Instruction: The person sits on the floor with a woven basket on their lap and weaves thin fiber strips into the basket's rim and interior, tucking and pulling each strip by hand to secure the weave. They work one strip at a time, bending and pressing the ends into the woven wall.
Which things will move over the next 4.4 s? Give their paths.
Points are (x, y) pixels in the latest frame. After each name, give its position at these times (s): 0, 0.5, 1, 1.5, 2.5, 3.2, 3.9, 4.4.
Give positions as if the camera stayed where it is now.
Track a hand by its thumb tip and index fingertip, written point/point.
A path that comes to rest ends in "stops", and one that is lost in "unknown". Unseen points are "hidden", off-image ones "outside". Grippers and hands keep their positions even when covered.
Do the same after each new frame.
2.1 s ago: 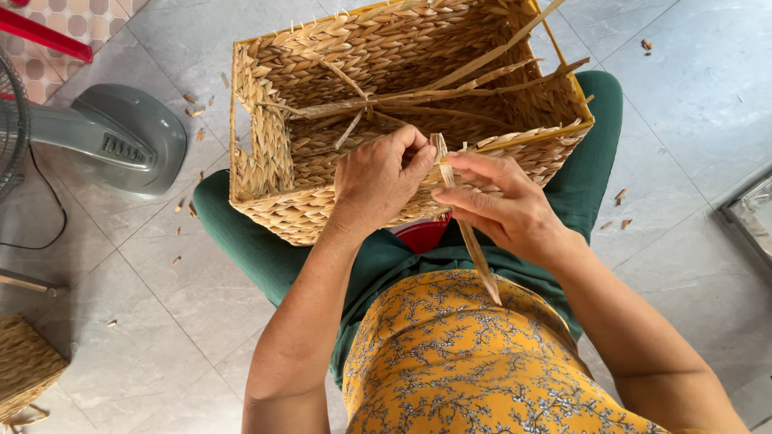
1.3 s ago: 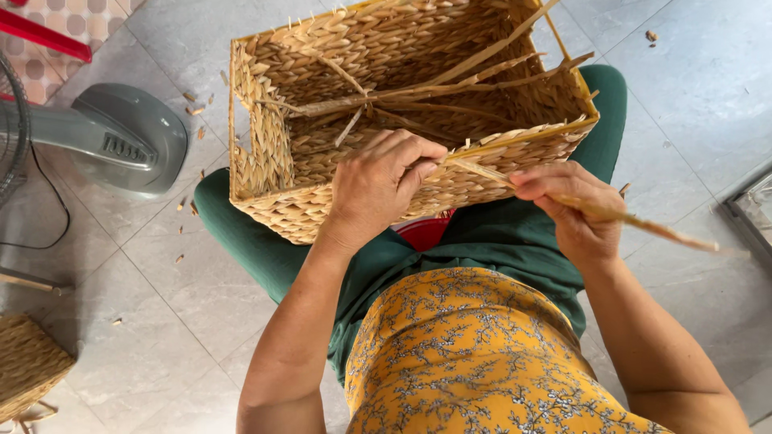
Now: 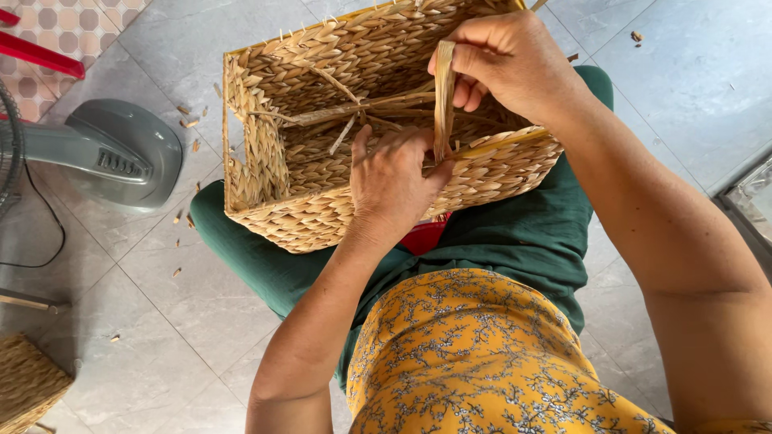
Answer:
flat dried fiber strip: (444, 60) (439, 68) (439, 81) (441, 147) (551, 205) (424, 54) (444, 80) (440, 93)
left hand: (452, 162)/(438, 150) (449, 165)/(425, 149) (430, 153)/(425, 152) (430, 149)/(420, 151) (432, 164)/(434, 152) (446, 162)/(434, 149) (450, 171)/(433, 148) (445, 170)/(429, 147)
right hand: (446, 50)/(436, 67) (443, 63)/(436, 79) (478, 108)/(475, 89) (466, 186)/(474, 182) (513, 199)/(508, 192) (431, 30)/(434, 32) (440, 71)/(433, 82) (440, 92)/(434, 102)

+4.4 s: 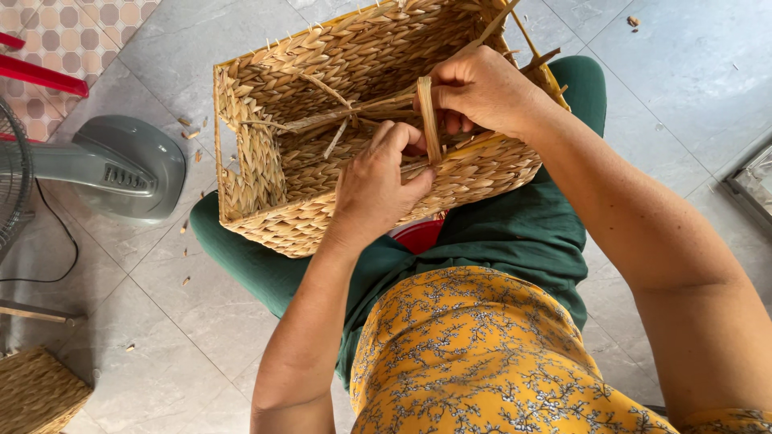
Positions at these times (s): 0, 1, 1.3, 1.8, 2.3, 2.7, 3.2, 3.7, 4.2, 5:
rectangular woven basket: (380, 124) (373, 115) (373, 120) (373, 118) (348, 125) (328, 144) (302, 168) (304, 171) (311, 167) (325, 157)
flat dried fiber strip: (426, 94) (452, 168) (503, 196) (531, 198) (476, 65) (459, 90) (390, 85) (339, 83) (336, 75) (342, 85)
left hand: (434, 170)/(418, 148) (434, 143)/(415, 151) (435, 145)/(418, 153) (435, 175)/(433, 158) (434, 150)/(419, 149) (404, 154)/(389, 160) (366, 165)/(351, 175) (356, 178)/(347, 184) (371, 173)/(357, 186) (381, 182)/(380, 181)
right hand: (426, 93)/(421, 102) (481, 188)/(493, 188) (494, 222)/(495, 182) (534, 202)/(508, 205) (506, 110)/(517, 69) (471, 135)/(469, 111) (432, 153)/(427, 130) (423, 164)/(417, 147) (430, 158)/(422, 140) (399, 142)/(339, 150)

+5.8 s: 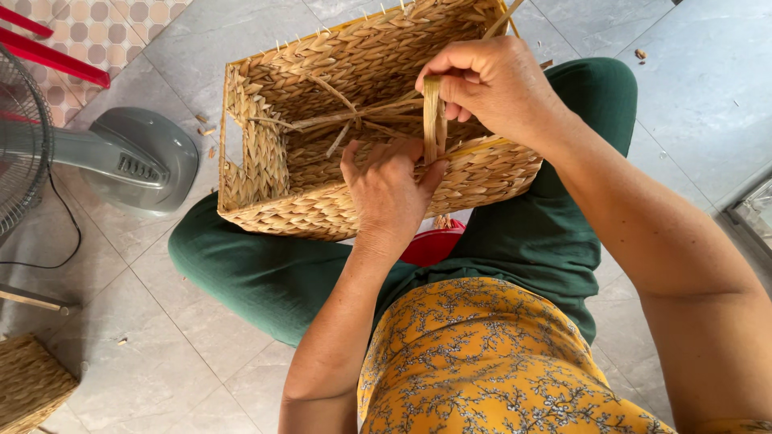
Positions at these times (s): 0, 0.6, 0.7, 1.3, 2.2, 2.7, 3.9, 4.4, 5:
flat dried fiber strip: (432, 99) (430, 112) (439, 109) (437, 143) (506, 200) (450, 111) (443, 106) (446, 105) (445, 112)
left hand: (441, 164)/(427, 156) (433, 166)/(419, 163) (426, 160)/(420, 158) (429, 144)/(417, 154) (427, 164)/(430, 150) (426, 167)/(432, 154) (444, 163)/(422, 150) stops
right hand: (439, 81)/(425, 81) (440, 117)/(440, 113) (459, 114)/(459, 88) (463, 186)/(470, 184) (496, 211)/(491, 200) (452, 106)/(450, 91) (447, 93)/(431, 93) (452, 90)/(440, 90) (449, 101)/(437, 104)

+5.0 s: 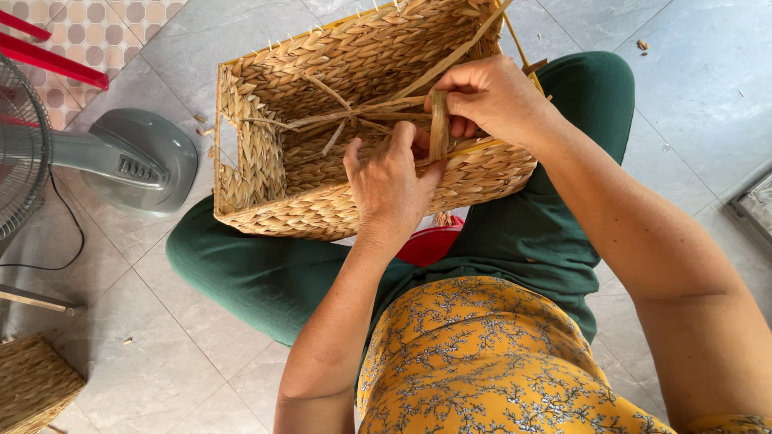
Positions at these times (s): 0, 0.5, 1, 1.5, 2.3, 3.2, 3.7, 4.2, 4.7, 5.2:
flat dried fiber strip: (438, 111) (438, 123) (449, 165) (489, 199) (437, 69) (448, 112) (448, 126) (449, 119) (479, 173) (497, 180)
left hand: (440, 164)/(418, 150) (430, 149)/(421, 150) (435, 144)/(424, 150) (437, 142)/(425, 149) (443, 148)/(432, 143) (457, 157)/(439, 146) (449, 162)/(432, 146) (439, 139)/(430, 144) (444, 135)/(434, 144) (446, 159)/(442, 144)
right hand: (442, 100)/(430, 103) (469, 120)/(465, 101) (467, 221)/(473, 214) (469, 198)/(456, 181) (431, 72)/(429, 36) (458, 97)/(439, 97) (456, 129)/(451, 121) (464, 163)/(460, 149) (509, 169)/(491, 165) (498, 186)/(491, 181)

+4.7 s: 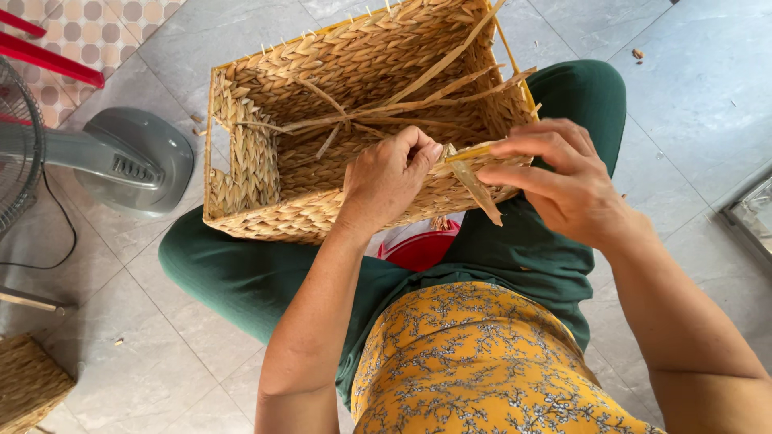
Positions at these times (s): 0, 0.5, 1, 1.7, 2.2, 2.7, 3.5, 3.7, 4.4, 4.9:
flat dried fiber strip: (473, 186) (491, 194) (424, 114) (444, 134) (440, 134) (450, 139) (485, 176) (465, 156) (455, 124) (459, 137)
left hand: (438, 146)/(428, 155) (440, 171)/(435, 157) (443, 167)/(432, 151) (453, 166)/(435, 154) (450, 166)/(427, 142) (446, 154)/(435, 149) (450, 167)/(448, 154) (452, 161)/(447, 155) (467, 150)/(448, 150) (469, 158)/(450, 138)
right hand: (503, 183)/(484, 180) (492, 199)/(485, 195) (423, 125)/(411, 94) (456, 118)/(442, 114) (452, 118)/(439, 109) (472, 142)/(467, 121) (514, 184)/(525, 182) (479, 147)/(483, 150) (471, 110)/(462, 104) (473, 130)/(466, 117)

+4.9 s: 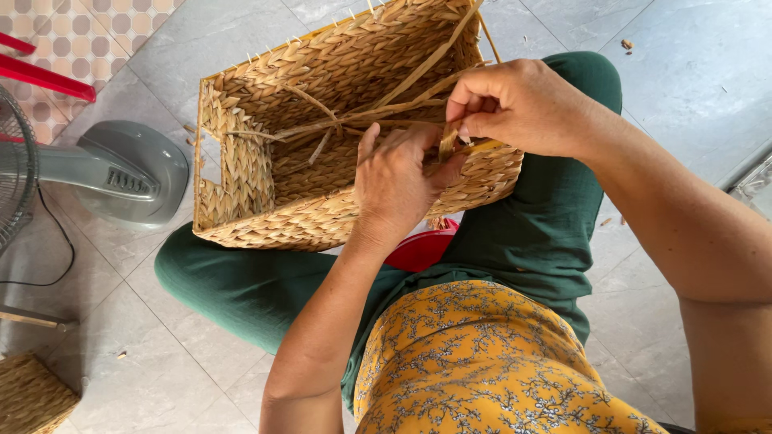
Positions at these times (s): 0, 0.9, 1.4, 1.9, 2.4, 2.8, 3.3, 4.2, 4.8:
flat dried fiber strip: (450, 136) (448, 142) (451, 134) (469, 151) (461, 162) (443, 116) (454, 134) (458, 144) (461, 141)
left hand: (461, 158)/(440, 138) (449, 158)/(435, 152) (442, 136)/(432, 153) (450, 159)/(435, 140) (448, 162)/(452, 146) (462, 145)/(447, 149) (461, 159)/(444, 140) (457, 150)/(438, 146) (458, 140)/(445, 144)
right hand: (463, 129)/(456, 116) (463, 147)/(466, 131) (468, 160)/(466, 150) (490, 160)/(498, 159) (467, 188)/(470, 189) (452, 100)/(435, 89) (461, 125)/(449, 118) (468, 140)/(460, 134) (478, 140)/(466, 130)

